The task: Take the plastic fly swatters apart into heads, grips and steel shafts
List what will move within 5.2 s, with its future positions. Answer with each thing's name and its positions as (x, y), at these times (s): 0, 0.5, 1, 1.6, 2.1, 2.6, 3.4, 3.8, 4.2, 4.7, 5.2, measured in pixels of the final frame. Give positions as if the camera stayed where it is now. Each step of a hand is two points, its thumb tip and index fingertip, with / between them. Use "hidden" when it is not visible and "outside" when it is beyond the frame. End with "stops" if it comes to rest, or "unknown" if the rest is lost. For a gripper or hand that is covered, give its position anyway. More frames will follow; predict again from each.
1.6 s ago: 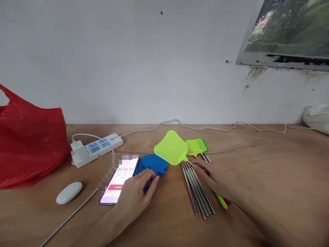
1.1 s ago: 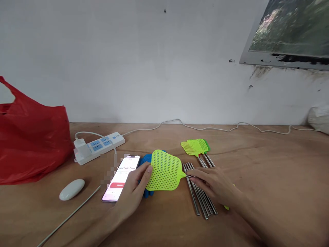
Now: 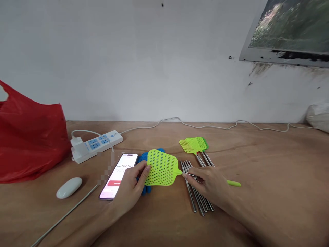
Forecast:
lime green swatter head: (162, 168) (161, 168) (163, 171) (152, 159) (155, 163) (154, 151) (155, 154) (156, 163) (154, 162) (155, 160) (155, 157)
lime green swatter grip: (233, 183) (232, 183) (236, 178) (244, 182) (230, 179) (232, 179) (230, 179) stops
telescopic steel shaft: (195, 176) (192, 176) (194, 175) (200, 171) (195, 171) (197, 168) (196, 169) stops
left hand: (152, 166)/(149, 178) (152, 166)/(147, 178) (156, 169)/(152, 179) (145, 156)/(141, 166) (150, 160)/(149, 157) (150, 153)/(143, 146) (147, 157)/(149, 152) (143, 159)/(149, 160) (138, 160)/(149, 158) (159, 175)/(159, 164) (157, 171)/(161, 166)
right hand: (185, 174)/(193, 184) (188, 174)/(181, 173) (189, 173)/(188, 180) (193, 168)/(192, 175) (189, 170)/(187, 170) (192, 168)/(191, 171) (191, 168)/(193, 175) (190, 169)/(191, 176) (190, 169)/(191, 176) stops

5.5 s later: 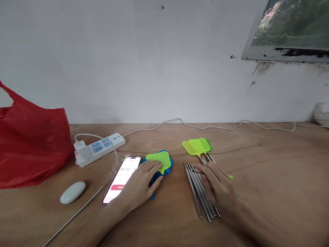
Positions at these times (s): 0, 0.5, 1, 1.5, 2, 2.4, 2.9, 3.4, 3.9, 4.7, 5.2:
lime green swatter grip: (231, 177) (202, 165) (169, 179) (171, 179) (173, 179) (171, 173) (156, 166) (150, 169) (148, 162) (145, 187) (139, 176)
telescopic steel shaft: (200, 172) (245, 187) (202, 163) (202, 165) (203, 163) (203, 161) (199, 168) (199, 170) (199, 171) (198, 172) (197, 177)
left hand: (161, 177)/(166, 167) (158, 175)/(162, 163) (166, 184)/(165, 182) (164, 183)/(161, 189) (166, 180)/(159, 201) (163, 172)/(162, 185) (156, 169)/(158, 154) (150, 168)/(149, 148) (153, 160)/(157, 158) (151, 167)/(149, 163) (148, 166)/(148, 161)
right hand: (203, 177)/(192, 169) (212, 180)/(208, 170) (207, 160)/(202, 162) (199, 164)/(195, 165) (202, 162)/(198, 164) (214, 150)/(211, 155) (206, 156)/(202, 161) (205, 156)/(201, 163) (204, 157)/(201, 163) (203, 157)/(201, 164) (200, 158)/(198, 165)

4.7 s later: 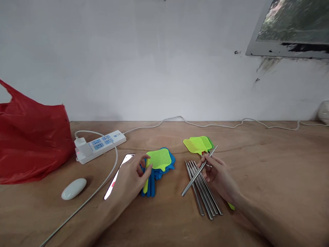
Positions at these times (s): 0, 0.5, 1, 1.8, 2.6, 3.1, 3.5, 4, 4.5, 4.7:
lime green swatter grip: (146, 185) (140, 173) (137, 177) stops
telescopic steel shaft: (199, 170) (199, 176) (206, 181) (183, 176) (177, 185) (178, 191) (179, 198) (181, 197) (185, 195) (186, 195)
left hand: (152, 165)/(150, 161) (149, 164)/(149, 158) (165, 192)/(167, 198) (162, 179)/(164, 174) (168, 185)/(166, 191) (162, 192)/(161, 206) (160, 201)/(157, 213) (153, 202)/(149, 217) (151, 199)/(147, 212) (153, 199)/(149, 212)
right hand: (205, 155)/(203, 162) (202, 156)/(199, 163) (202, 157)/(197, 165) (191, 180)/(186, 177) (187, 187)/(182, 188) (190, 191)/(193, 198) (194, 198)/(201, 208) (205, 197)/(212, 207) (209, 196)/(213, 203) (210, 196)/(215, 202)

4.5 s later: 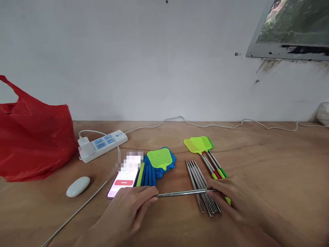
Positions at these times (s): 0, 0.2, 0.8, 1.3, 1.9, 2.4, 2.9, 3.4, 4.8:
telescopic steel shaft: (185, 193) (187, 193) (189, 195) (186, 202) (187, 198) (188, 197) (199, 167) (205, 168) (207, 176)
left hand: (153, 196)/(149, 209) (155, 197)/(151, 209) (154, 198)/(149, 209) (169, 202)/(162, 216) (166, 200)/(157, 213) (170, 200)/(163, 207) (165, 184)/(159, 196) (164, 191)/(161, 199) (163, 189)/(160, 197)
right hand: (208, 194)/(212, 200) (209, 194)/(214, 200) (209, 197)/(207, 200) (192, 203)/(194, 209) (197, 202)/(196, 205) (196, 200)/(195, 204) (201, 171)/(197, 167) (207, 172)/(199, 160) (207, 168)/(211, 173)

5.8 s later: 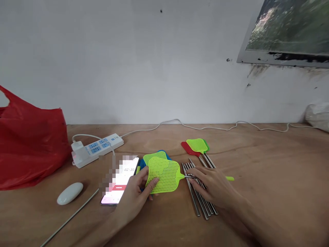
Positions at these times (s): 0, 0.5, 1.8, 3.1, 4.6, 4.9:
lime green swatter head: (163, 175) (163, 175) (173, 180) (157, 162) (160, 160) (160, 160)
lime green swatter grip: (229, 178) (236, 183) (224, 174) (227, 182) (170, 178) (166, 178)
telescopic steel shaft: (194, 177) (196, 179) (204, 197) (198, 183) (200, 167) (204, 162)
left hand: (161, 178)/(157, 182) (157, 175)/(156, 177) (160, 177)/(157, 169) (151, 170)/(153, 170) (156, 182)/(156, 190) (158, 184)/(155, 190)
right hand: (191, 179)/(187, 177) (190, 178)/(194, 184) (198, 184)/(185, 180) (193, 179)/(188, 179) (203, 162)/(194, 168) (213, 154)/(207, 160)

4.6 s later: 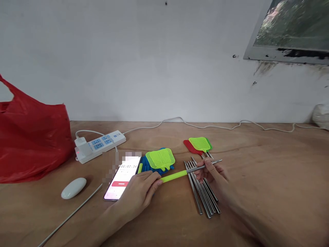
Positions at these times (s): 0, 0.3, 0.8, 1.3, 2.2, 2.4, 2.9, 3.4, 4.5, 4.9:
lime green swatter grip: (174, 176) (169, 176) (165, 190) (165, 193) (143, 172) (143, 173) (143, 168) stops
telescopic steel shaft: (204, 166) (208, 161) (208, 162) (208, 165) (208, 168) (208, 175) (215, 184) (201, 177) (210, 168) (194, 177)
left hand: (159, 180)/(158, 188) (161, 181)/(157, 187) (159, 196)/(159, 199) (157, 202)/(176, 190) (144, 173)/(146, 163) (148, 171)/(147, 164) (154, 176)/(155, 176) (156, 180)/(158, 182) (162, 182)/(164, 177) (165, 184)/(168, 183)
right hand: (207, 161)/(198, 167) (217, 153)/(211, 159) (216, 152)/(211, 159) (215, 153)/(212, 161) (214, 153)/(211, 163) (211, 154)/(210, 169) (202, 162)/(201, 175) (194, 176)/(188, 178) (207, 164)/(203, 164) (193, 175)/(185, 176)

